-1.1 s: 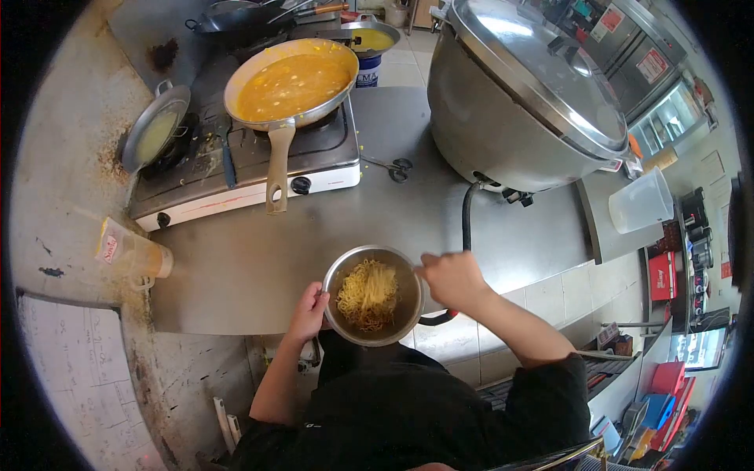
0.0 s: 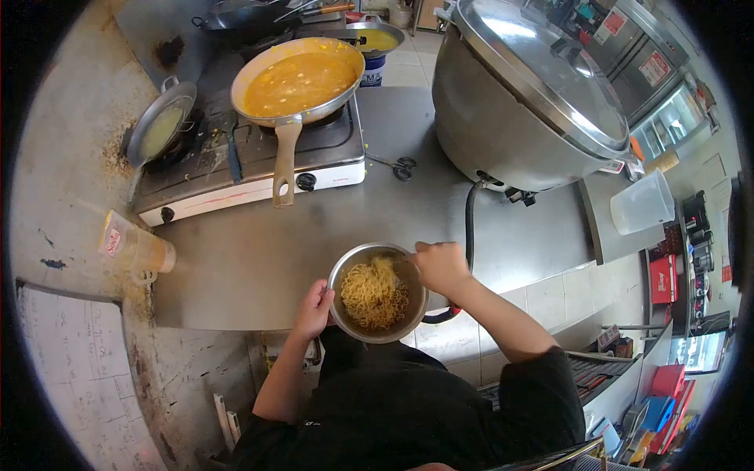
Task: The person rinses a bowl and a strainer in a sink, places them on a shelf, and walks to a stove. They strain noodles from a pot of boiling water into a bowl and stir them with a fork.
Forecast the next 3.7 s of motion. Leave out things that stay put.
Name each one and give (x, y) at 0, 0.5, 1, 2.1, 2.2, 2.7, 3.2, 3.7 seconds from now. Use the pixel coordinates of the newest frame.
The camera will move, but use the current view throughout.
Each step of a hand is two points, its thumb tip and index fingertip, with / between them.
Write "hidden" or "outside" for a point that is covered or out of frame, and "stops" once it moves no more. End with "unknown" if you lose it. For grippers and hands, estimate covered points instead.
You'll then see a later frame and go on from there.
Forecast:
steel bowl of noodles: (377, 293) (378, 291) (380, 289) (379, 293) (381, 292) (408, 290) (592, 327) (655, 363)
metal fork: (404, 258) (400, 295) (412, 292) (415, 315) (417, 309) (520, 343) (579, 358) (649, 375)
left hand: (330, 292)/(333, 290) (332, 292)/(335, 289) (338, 302)/(341, 297) (335, 293)/(336, 292) (337, 292)/(338, 292) (370, 273)/(367, 264) (563, 295)/(566, 287) (653, 312)/(650, 312)
right hand: (421, 274)/(421, 270) (413, 307)/(415, 308) (431, 294)/(429, 293) (437, 310)/(436, 310) (435, 309)/(436, 310) (456, 312)/(455, 306) (614, 363)/(610, 357) (650, 384)/(650, 386)

